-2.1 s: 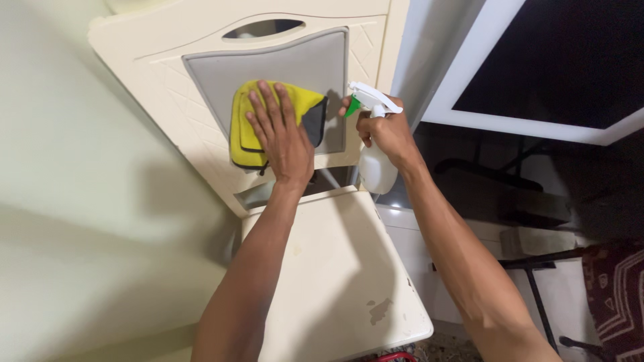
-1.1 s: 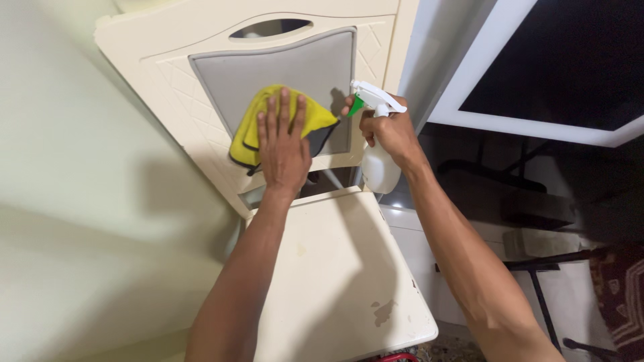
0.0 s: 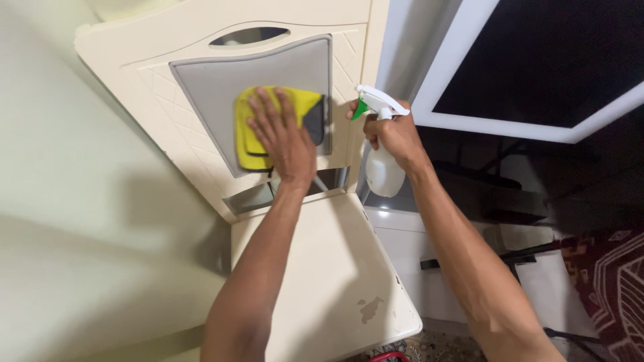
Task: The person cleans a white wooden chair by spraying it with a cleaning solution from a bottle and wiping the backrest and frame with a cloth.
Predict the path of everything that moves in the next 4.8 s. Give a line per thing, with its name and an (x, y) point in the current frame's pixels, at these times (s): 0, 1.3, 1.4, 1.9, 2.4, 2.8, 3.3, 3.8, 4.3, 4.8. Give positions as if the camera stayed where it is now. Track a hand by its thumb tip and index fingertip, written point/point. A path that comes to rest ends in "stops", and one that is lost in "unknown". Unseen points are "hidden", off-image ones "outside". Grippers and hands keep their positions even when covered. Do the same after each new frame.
yellow and gray cloth: (277, 125) (200, 156) (200, 156) (245, 145) (299, 134) (257, 141) (212, 151) (252, 139) (284, 112) (262, 127)
white spray bottle with green trigger: (383, 144) (317, 153) (317, 153) (345, 147) (372, 145) (358, 145) (338, 148) (362, 144) (370, 142) (369, 140)
left hand: (297, 123)/(276, 87) (222, 155)/(197, 119) (221, 153)/(193, 120) (268, 144)/(241, 109) (323, 143)/(323, 103) (279, 147)/(267, 108) (230, 147)/(206, 116) (272, 138)/(257, 101) (306, 122)/(307, 77) (280, 136)/(282, 94)
right hand: (370, 131)/(350, 111) (303, 144)/(278, 122) (303, 144)/(279, 122) (333, 136)/(310, 114) (358, 132)/(342, 119) (345, 131)/(324, 112) (325, 137)/(302, 115) (350, 131)/(327, 111) (356, 129)/(335, 109) (356, 130)/(335, 110)

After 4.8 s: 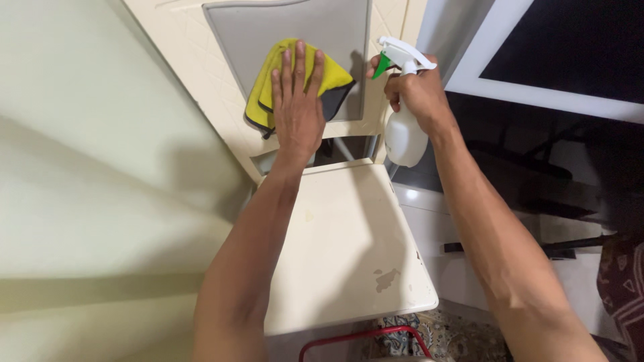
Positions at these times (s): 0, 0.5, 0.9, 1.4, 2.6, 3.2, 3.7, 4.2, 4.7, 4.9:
yellow and gray cloth: (295, 86) (255, 88) (278, 68) (263, 79) (324, 41) (264, 66) (229, 58) (306, 46) (321, 48) (294, 62)
white spray bottle with green trigger: (406, 106) (398, 103) (383, 92) (385, 91) (406, 98) (384, 102) (375, 95) (407, 100) (408, 100) (393, 99)
left hand: (312, 98)/(318, 51) (270, 82)/(246, 45) (304, 67)/(292, 23) (278, 86)/(278, 40) (367, 51)/(367, 6) (280, 71)/(280, 20) (255, 45)/(237, 6) (341, 33)/(339, 8) (354, 61)/(371, 18) (317, 74)/(336, 26)
right hand: (392, 93)/(372, 71) (385, 88)/(362, 66) (368, 80)/(347, 55) (369, 76)/(348, 53) (388, 85)/(372, 63) (369, 91)/(346, 67) (360, 84)/(337, 61) (394, 90)/(371, 67) (392, 88)/(372, 65) (377, 88)/(357, 67)

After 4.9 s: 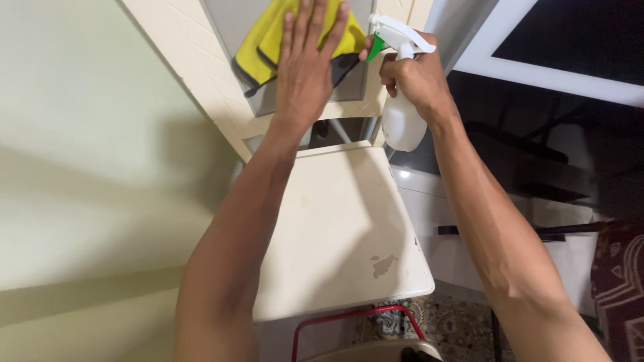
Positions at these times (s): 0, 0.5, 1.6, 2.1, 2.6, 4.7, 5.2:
yellow and gray cloth: (298, 42) (232, 46) (325, 63) (252, 85) (278, 88) (300, 102) (328, 98)
white spray bottle with green trigger: (404, 86) (383, 85) (422, 86) (392, 91) (406, 91) hidden (420, 121)
left hand: (321, 56)/(344, 3) (253, 41)/outside (335, 79)/(361, 32) (267, 88)/(260, 44) (303, 85)/(282, 50) (338, 97)/(340, 91) (333, 106)/(355, 88)
right hand: (387, 74)/(366, 50) (369, 73)/(344, 47) (406, 72)/(387, 49) (377, 79)/(355, 51) (393, 80)/(371, 51) unknown

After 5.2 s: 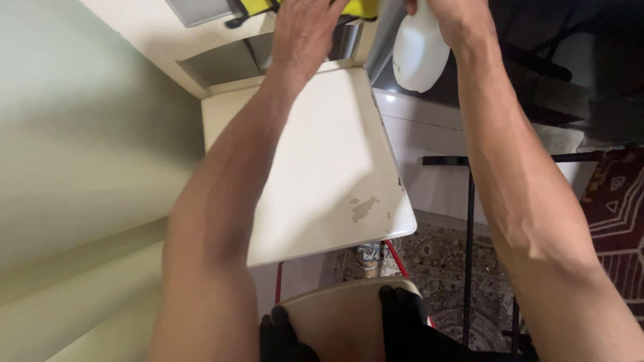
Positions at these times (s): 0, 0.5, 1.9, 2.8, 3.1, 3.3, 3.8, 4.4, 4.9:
yellow and gray cloth: (307, 6) (189, 19) outside (163, 6) outside (185, 6) outside outside (216, 12)
white spray bottle with green trigger: (422, 38) (385, 36) (437, 32) (387, 21) (399, 21) (409, 21) (426, 20) (417, 19) (384, 24)
left hand: (313, 18)/outside (215, 36)/(247, 1) (320, 1)/outside (179, 13)/outside (185, 19)/outside (198, 22)/outside (270, 8)/outside (329, 11)/outside (239, 29)/outside
right hand: outside/(414, 14) outside/(369, 9) (417, 13)/outside (363, 1)/outside (375, 2)/outside (389, 6)/outside (404, 3)/outside outside/(396, 1) outside

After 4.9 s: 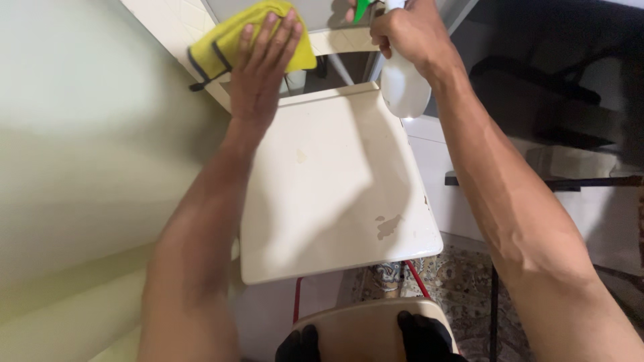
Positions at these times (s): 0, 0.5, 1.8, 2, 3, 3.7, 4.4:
yellow and gray cloth: (252, 44) (204, 62) (335, 42) (329, 48) (216, 68) (189, 13) hidden
white spray bottle with green trigger: (404, 56) (398, 51) (442, 50) (433, 48) (395, 45) (405, 56) (399, 57)
left hand: (270, 59)/(294, 21) (219, 76)/(245, 38) (349, 71)/(385, 34) (338, 75)/(376, 40) (234, 81)/(259, 52) (206, 21)/outside unknown
right hand: (377, 35)/(360, 21) (368, 28)/(350, 14) (420, 34)/(420, 35) (406, 28)/(397, 21) (373, 36)/(346, 9) (383, 46)/(354, 24) (374, 46)/(345, 24)

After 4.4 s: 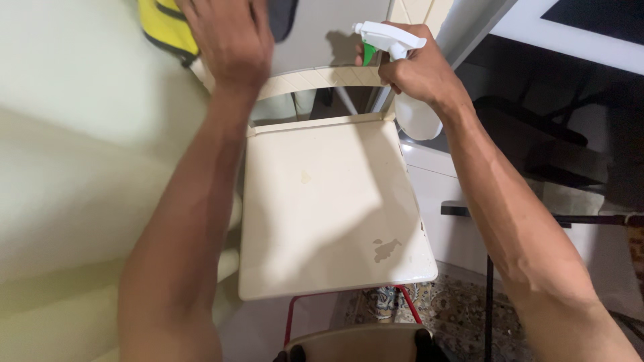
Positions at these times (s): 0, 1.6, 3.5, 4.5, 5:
yellow and gray cloth: hidden (249, 15) (285, 12) (303, 74) (311, 25)
right hand: (386, 74)/(359, 54) (388, 73)/(360, 49) (396, 81)/(367, 60) (397, 78)/(374, 52) (397, 75)/(372, 49)

